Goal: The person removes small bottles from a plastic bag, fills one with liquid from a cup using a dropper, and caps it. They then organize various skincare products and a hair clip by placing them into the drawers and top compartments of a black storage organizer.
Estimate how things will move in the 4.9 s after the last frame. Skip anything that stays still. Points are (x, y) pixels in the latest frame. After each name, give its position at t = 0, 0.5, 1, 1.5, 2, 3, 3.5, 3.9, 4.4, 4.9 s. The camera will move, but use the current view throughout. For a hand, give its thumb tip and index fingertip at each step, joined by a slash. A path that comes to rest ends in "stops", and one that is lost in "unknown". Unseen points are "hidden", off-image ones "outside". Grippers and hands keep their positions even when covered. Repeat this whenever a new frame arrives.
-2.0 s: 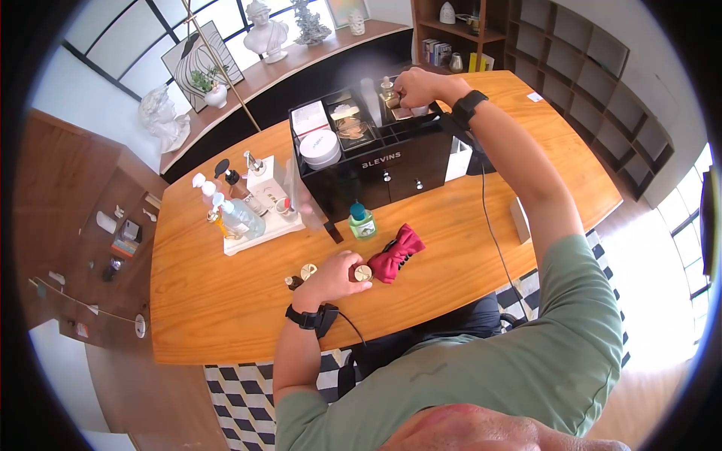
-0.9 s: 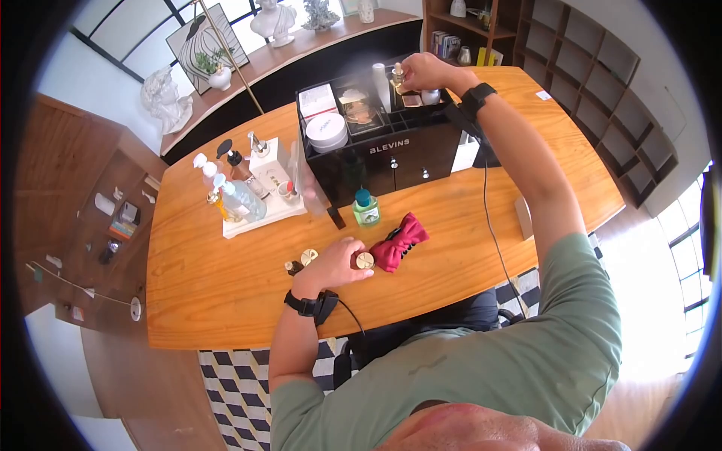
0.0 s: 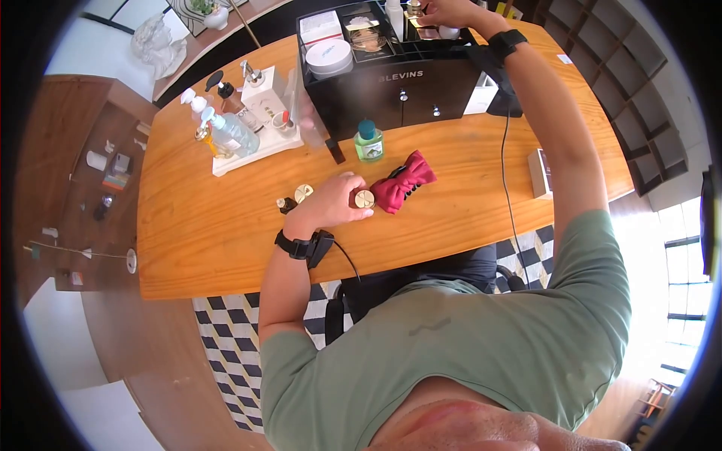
left hand: (367, 212)/(361, 190) (369, 213)/(361, 194) (368, 204)/(363, 186) (365, 200)/(365, 181) (355, 197)/(343, 173) (369, 219)/(356, 206) (388, 212)/(380, 174) (405, 209)/(403, 186) (400, 206)/(394, 181) (393, 197)/(387, 178)
right hand: (421, 21)/(428, 14) (479, 14)/(486, 10) (489, 92)/(487, 109) (456, 105)/(462, 119) (444, 111)/(455, 126) (420, 192)/(406, 163) (422, 194)/(413, 170) (430, 209)/(409, 184) (425, 192)/(406, 178) (423, 177)/(405, 164)

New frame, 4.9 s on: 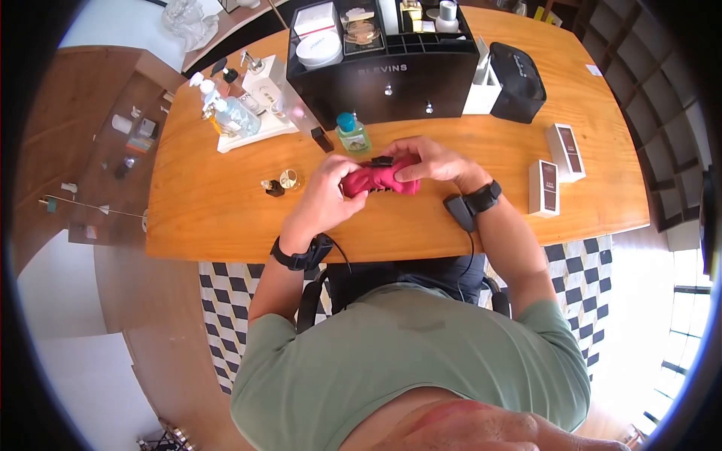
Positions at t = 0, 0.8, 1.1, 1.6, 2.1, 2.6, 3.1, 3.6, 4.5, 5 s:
red bow hair clip: (380, 178) (387, 182) (387, 182) (390, 183) (393, 189) (400, 185) stops
dark rectangular lipstick tube: (322, 140) (322, 140) (322, 140) (322, 140) (322, 140) (322, 140) (325, 141) (316, 73) (388, 9) (389, 10)
left hand: (363, 192)/(358, 172) (377, 199)/(373, 174) (378, 198)/(374, 175) (378, 198)/(374, 177) (352, 166)/(342, 144) (315, 144)/(316, 116) (318, 143)/(324, 129) (305, 75)/(308, 46) (388, 13)/outside (385, 15)/(392, 3)
right hand: (396, 175)/(382, 160) (394, 186)/(380, 167) (393, 187)/(380, 169) (395, 188)/(381, 172) (402, 189)/(390, 173) (409, 180)/(404, 169) (408, 177)/(407, 166) stops

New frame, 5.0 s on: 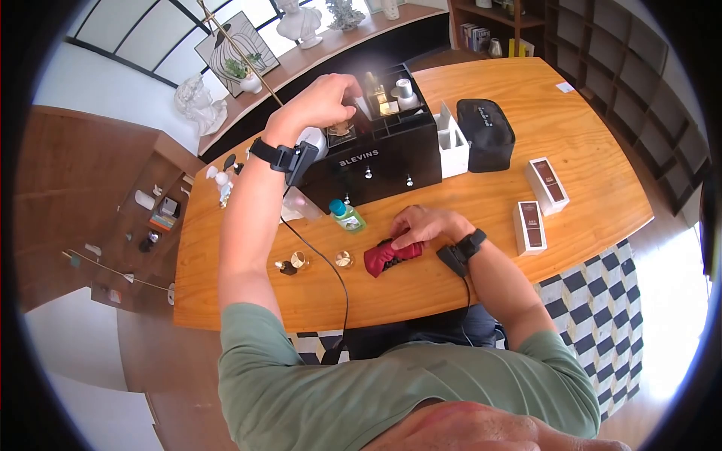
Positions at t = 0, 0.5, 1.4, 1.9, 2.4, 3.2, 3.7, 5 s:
dark rectangular lipstick tube: (352, 104) (364, 116) (364, 118) (377, 115) (396, 111) (391, 120) (392, 121) hidden
left hand: (349, 109)/(354, 96) (360, 125)/(364, 111) (358, 121)/(362, 108) (373, 118)/(371, 107) (391, 114)/(392, 110) (392, 119)/(387, 113) (393, 119)/(387, 117) (333, 217)/(329, 197)

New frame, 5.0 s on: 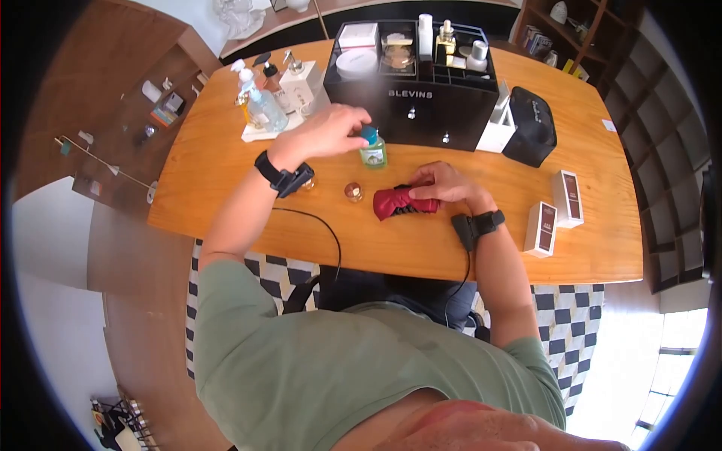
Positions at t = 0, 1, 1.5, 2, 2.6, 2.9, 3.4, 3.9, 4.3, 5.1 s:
round gold-lidded jar: (308, 184) (305, 178) (310, 117) (387, 56) (401, 69) (404, 72) stops
left hand: (363, 144)/(364, 122) (306, 188)/(305, 173) (304, 128)/(305, 101) (379, 64)/(389, 47) (391, 78)/(398, 62) (389, 80)/(394, 66) (391, 78)/(401, 67) (385, 79)/(397, 69) (375, 60)/(372, 53) (335, 198)/(339, 172)

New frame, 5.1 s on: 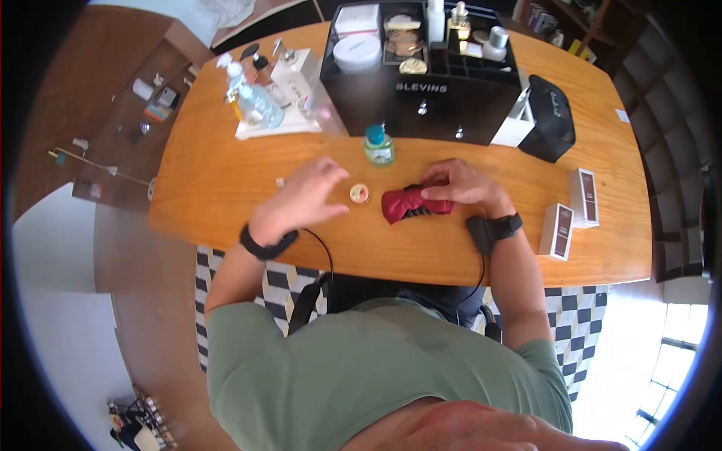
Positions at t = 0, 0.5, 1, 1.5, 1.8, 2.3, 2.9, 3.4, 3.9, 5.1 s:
small gold-lidded jar: (359, 194) (349, 132) (371, 47) (379, 59) (380, 57) (381, 58) (386, 53) (386, 52) (388, 62) (387, 67)
left hand: (341, 205)/(343, 177) (351, 149)/(351, 122) (373, 61)/(390, 42) (377, 69)/(393, 55) (379, 71)/(394, 60) (381, 69)/(393, 58) (379, 67)/(397, 55) (378, 64)/(394, 51) (379, 66)/(395, 51) (317, 80)/(317, 54)

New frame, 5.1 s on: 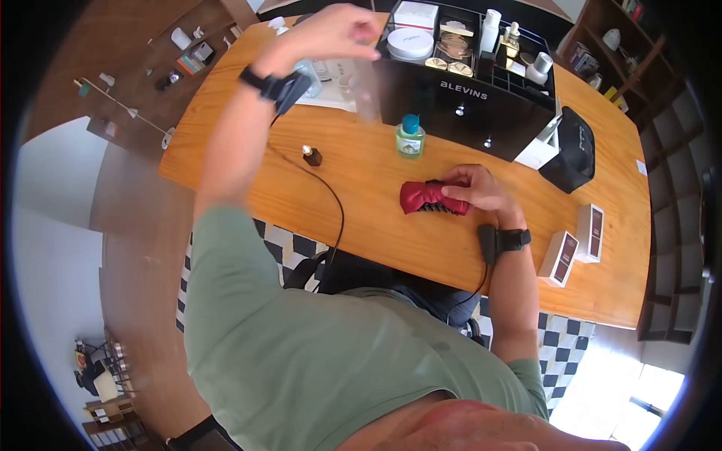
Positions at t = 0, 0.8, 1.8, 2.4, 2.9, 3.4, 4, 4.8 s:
small amber dropper bottle: (311, 156) (322, 109) (407, 44) (408, 49) stops
left hand: (370, 58)/(375, 35) (322, 121)/(327, 105) (400, 60)/(407, 45) (408, 52)/(409, 47) (401, 55)/(404, 51) (402, 54)/(407, 47) (399, 56)/(404, 48) (407, 138)/(422, 128)

